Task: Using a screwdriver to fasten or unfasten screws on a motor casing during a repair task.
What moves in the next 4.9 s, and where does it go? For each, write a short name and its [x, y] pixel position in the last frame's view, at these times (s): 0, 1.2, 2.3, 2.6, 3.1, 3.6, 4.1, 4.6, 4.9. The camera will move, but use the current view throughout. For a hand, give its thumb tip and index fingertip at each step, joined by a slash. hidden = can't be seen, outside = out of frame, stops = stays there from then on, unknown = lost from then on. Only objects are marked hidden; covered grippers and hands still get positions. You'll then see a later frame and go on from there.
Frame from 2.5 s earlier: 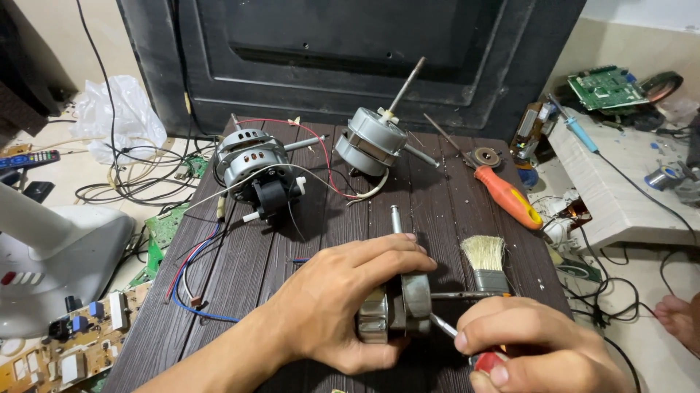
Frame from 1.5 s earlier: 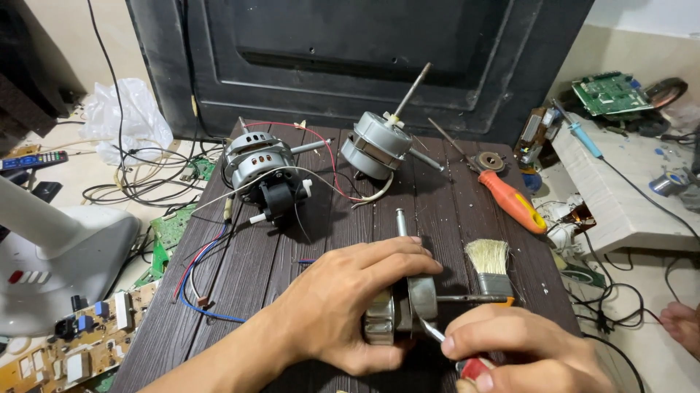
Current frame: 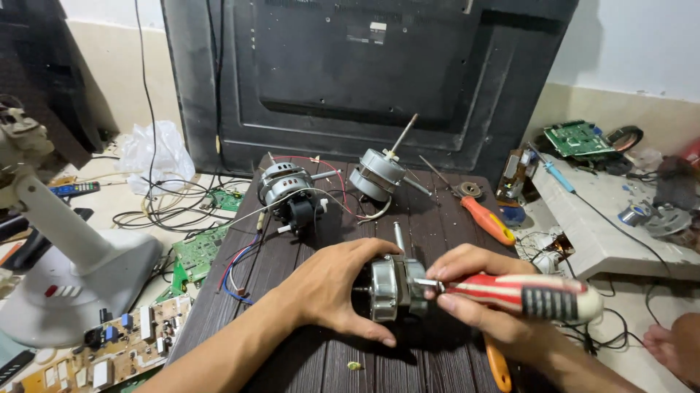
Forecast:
American flag handle screwdriver: [514, 296] [498, 310] [525, 326] [524, 318] [533, 294] [534, 309] [520, 313] [523, 318] [512, 320]
left hand: [386, 343]/[393, 251] [393, 353]/[398, 242] [414, 345]/[396, 252] [415, 336]/[402, 250] [417, 332]/[401, 250] [416, 330]/[402, 249] [416, 328]/[401, 249] [412, 330]/[401, 247] [409, 331]/[401, 248]
right hand: [449, 304]/[441, 283] [435, 320]/[426, 299] [454, 327]/[448, 301] [455, 317]/[449, 294] [467, 304]/[461, 290] [465, 312]/[456, 296] [450, 317]/[442, 297] [454, 319]/[447, 298] [446, 323]/[439, 302]

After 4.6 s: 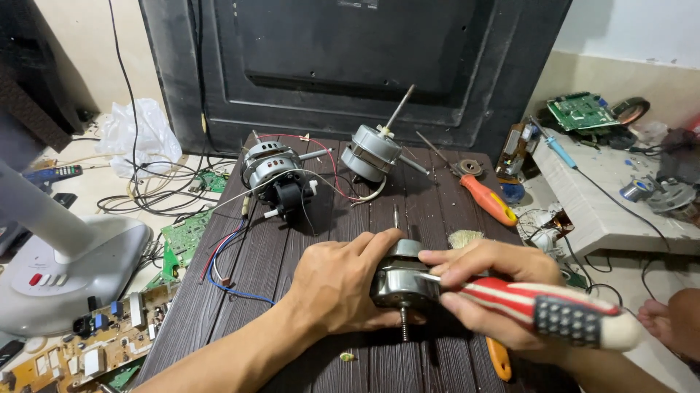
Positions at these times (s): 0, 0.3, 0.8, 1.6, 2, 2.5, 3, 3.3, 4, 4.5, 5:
silver electric fan motor: [405, 275] [403, 275] [404, 276] [404, 276] [404, 278] [405, 279] [396, 264] [395, 261] stops
American flag handle screwdriver: [533, 307] [520, 309] [533, 298] [527, 297] [534, 306] [538, 305] [544, 316] [507, 345] [482, 358] stops
left hand: [411, 317]/[399, 230] [407, 318]/[398, 232] [414, 318]/[398, 232] [416, 320]/[400, 233] [407, 319]/[400, 233] [405, 317]/[400, 234] [416, 311]/[386, 221] [405, 302]/[383, 220] [411, 300]/[377, 222] [415, 305]/[379, 228] [415, 303]/[379, 229]
right hand: [457, 308]/[449, 286] [448, 312]/[440, 291] [457, 306]/[448, 288] [451, 310]/[440, 285] [457, 316]/[446, 299] [456, 319]/[446, 303] [458, 319]/[452, 297] [437, 328]/[427, 312] [424, 333]/[426, 321] [436, 330]/[441, 318] [433, 332]/[440, 318]

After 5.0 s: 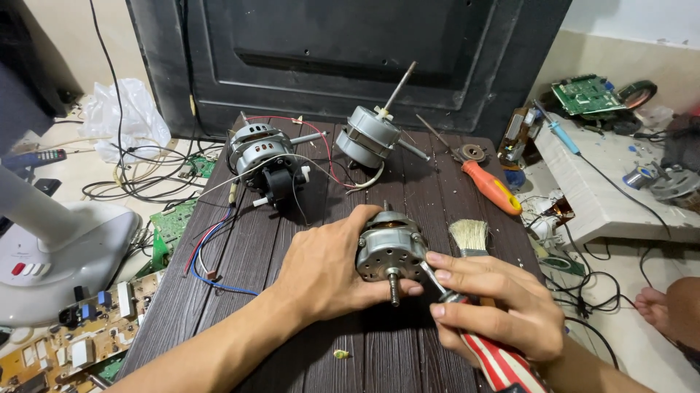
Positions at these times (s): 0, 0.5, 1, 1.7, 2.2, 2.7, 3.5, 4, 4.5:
silver electric fan motor: [390, 247] [391, 248] [392, 247] [393, 247] [394, 247] [395, 246] [386, 214] [382, 203] [385, 206]
American flag handle screwdriver: [490, 353] [493, 354] [491, 352] [493, 353] [493, 350] [492, 348] [499, 303] [491, 289] [489, 293]
left hand: [412, 294]/[375, 215] [413, 294]/[377, 216] [412, 294]/[376, 212] [411, 295]/[378, 211] [413, 295]/[378, 210] [414, 294]/[378, 210] [405, 255]/[375, 183] [402, 244]/[378, 165] [403, 245]/[387, 172]
right hand: [431, 325]/[439, 311] [433, 325]/[440, 312] [432, 327]/[438, 314] [435, 325]/[439, 315] [436, 322]/[436, 311] [430, 320]/[433, 309] [432, 271]/[428, 265] [429, 260]/[427, 251] [426, 265]/[424, 254]

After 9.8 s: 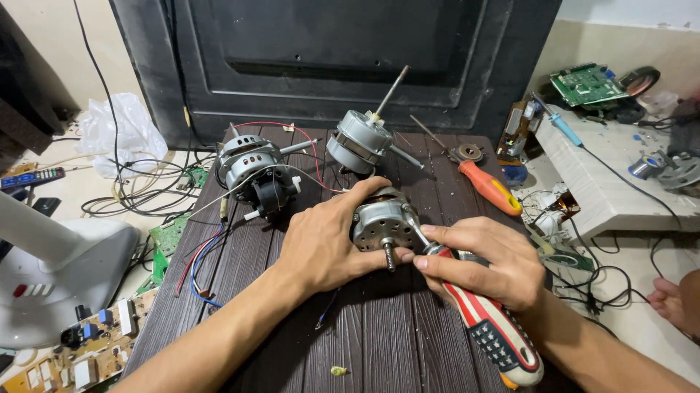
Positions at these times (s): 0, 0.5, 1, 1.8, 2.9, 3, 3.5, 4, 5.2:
American flag handle screwdriver: [480, 314] [482, 317] [472, 320] stops
right hand: [424, 270]/[422, 261] [421, 279]/[418, 267] stops

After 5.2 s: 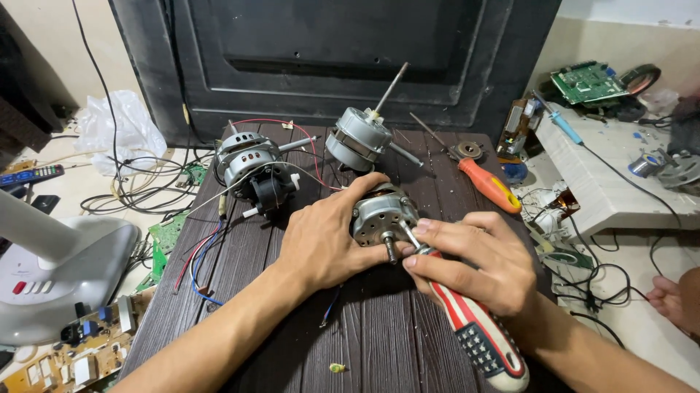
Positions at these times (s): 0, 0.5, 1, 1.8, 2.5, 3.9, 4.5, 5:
American flag handle screwdriver: [467, 317] [470, 314] [468, 312] [475, 319] [477, 322] [499, 303] [488, 316] [486, 324]
right hand: [412, 270]/[412, 264] [415, 272]/[414, 263] [415, 271]/[413, 261] [422, 272]/[421, 263] [420, 272]/[421, 263] [433, 261]/[440, 254] [425, 268]/[430, 261] [422, 277]/[427, 268]

